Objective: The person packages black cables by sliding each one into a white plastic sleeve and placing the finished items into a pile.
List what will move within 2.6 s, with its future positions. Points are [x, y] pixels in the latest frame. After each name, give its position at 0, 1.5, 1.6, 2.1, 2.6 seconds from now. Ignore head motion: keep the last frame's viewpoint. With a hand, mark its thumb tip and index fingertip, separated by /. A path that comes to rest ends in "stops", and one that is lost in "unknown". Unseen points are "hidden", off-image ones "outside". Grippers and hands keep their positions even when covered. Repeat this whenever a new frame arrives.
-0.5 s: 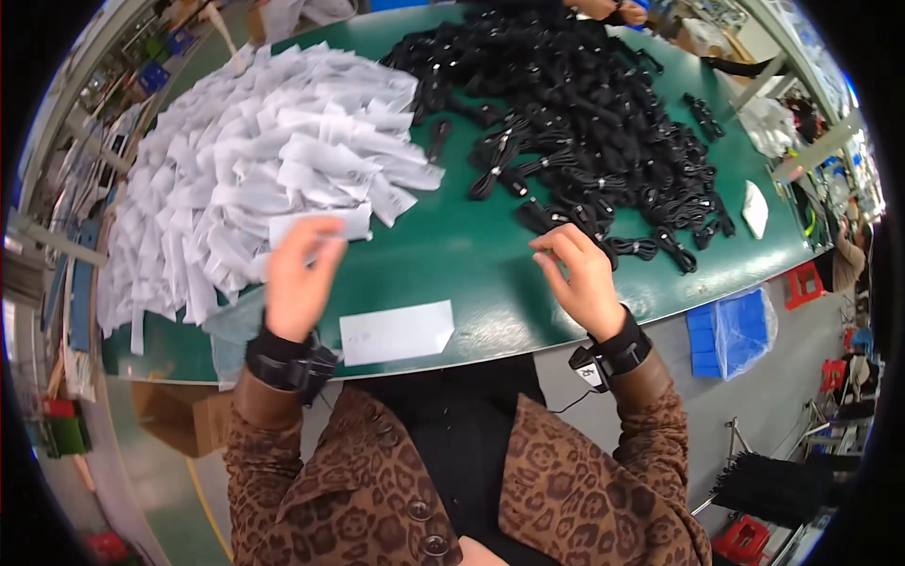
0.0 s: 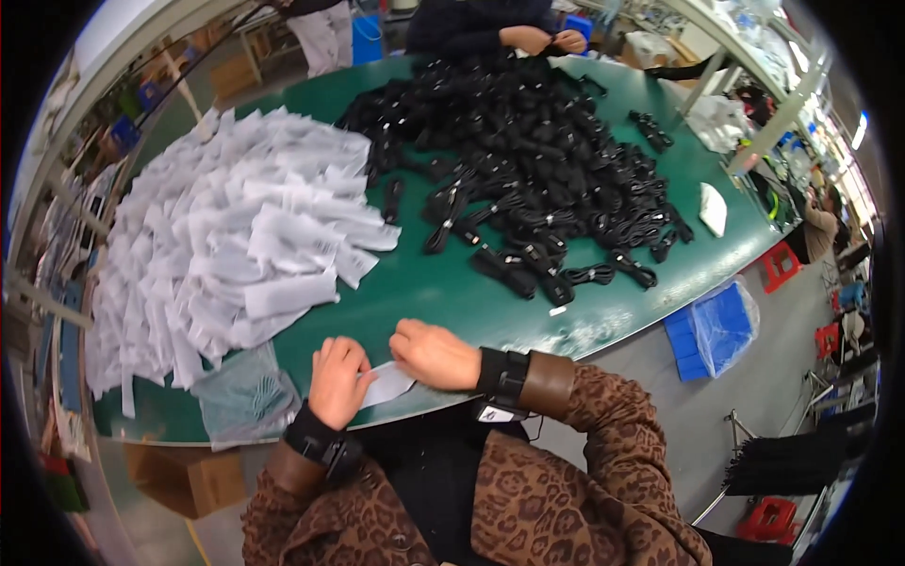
flat white plastic sleeve: [382, 382] [370, 355] [372, 356] [373, 363] [377, 369]
bundled black cable: [503, 273] [503, 273] [495, 266] [472, 319] [486, 319]
left hand: [371, 378]/[362, 364] [384, 358]/[379, 339] [405, 358]/[403, 340] [420, 356]/[413, 354] [417, 357]/[410, 355]
right hand: [399, 365]/[401, 351] [465, 295]/[470, 289] [498, 271]/[503, 257] [486, 327]/[488, 300] [474, 326]/[481, 315]

